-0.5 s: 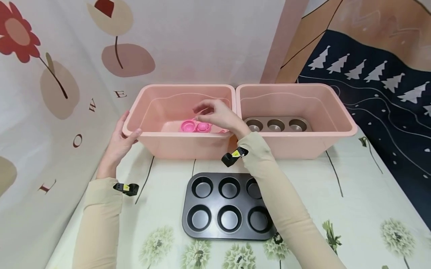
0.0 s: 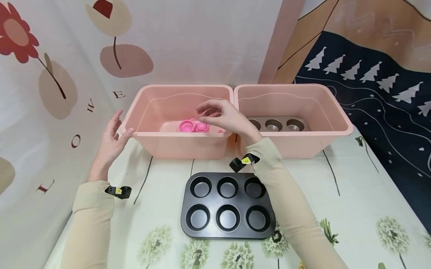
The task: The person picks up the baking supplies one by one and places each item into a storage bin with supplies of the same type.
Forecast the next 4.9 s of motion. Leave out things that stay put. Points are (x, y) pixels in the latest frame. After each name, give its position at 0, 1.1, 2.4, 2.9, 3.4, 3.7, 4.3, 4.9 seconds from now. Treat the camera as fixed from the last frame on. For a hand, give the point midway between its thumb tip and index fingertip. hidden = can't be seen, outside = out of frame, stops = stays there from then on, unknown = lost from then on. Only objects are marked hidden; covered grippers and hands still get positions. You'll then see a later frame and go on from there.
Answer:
left hand: (120, 119) (118, 125) (118, 126) (122, 129) (128, 138) (138, 147) (163, 160) (176, 172)
right hand: (193, 115) (239, 119) (303, 119) (322, 118) (334, 118) stops

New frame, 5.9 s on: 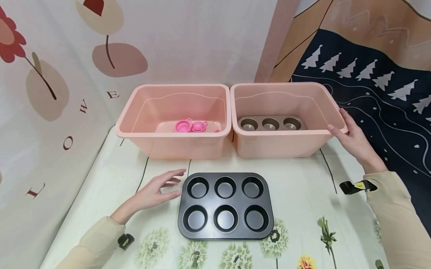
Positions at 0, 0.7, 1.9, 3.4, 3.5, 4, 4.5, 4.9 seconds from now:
black six-cup muffin tin: (226, 204) (226, 204) (227, 202) (237, 200) (239, 199) (247, 195) (256, 188) (261, 182)
left hand: (177, 182) (179, 190) (185, 189) (195, 181) (197, 182) (202, 179) (209, 173) (213, 166)

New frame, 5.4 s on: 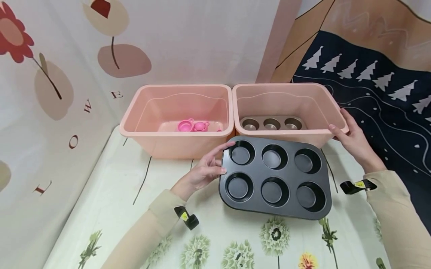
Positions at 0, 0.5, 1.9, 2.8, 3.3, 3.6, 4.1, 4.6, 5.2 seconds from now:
black six-cup muffin tin: (275, 175) (283, 166) (291, 138) (292, 121) (289, 108) (286, 106) (286, 105) (286, 107) (287, 111)
left hand: (224, 157) (227, 151) (238, 123) (242, 106) (242, 97) (241, 93) (243, 90) (246, 90) (250, 93)

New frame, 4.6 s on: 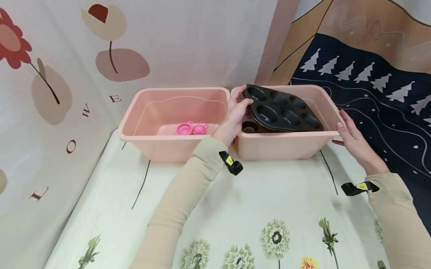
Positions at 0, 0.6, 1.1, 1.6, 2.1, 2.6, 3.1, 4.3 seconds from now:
black six-cup muffin tin: (284, 109) (285, 114) (276, 119) (278, 120) (278, 122) (274, 129) stops
left hand: (245, 92) (248, 96) (249, 99) (253, 103) (256, 107) (257, 106) (255, 103) (195, 98)
right hand: (334, 116) (335, 116) (335, 117) (334, 116) (334, 117) (333, 117) (333, 117) (353, 126)

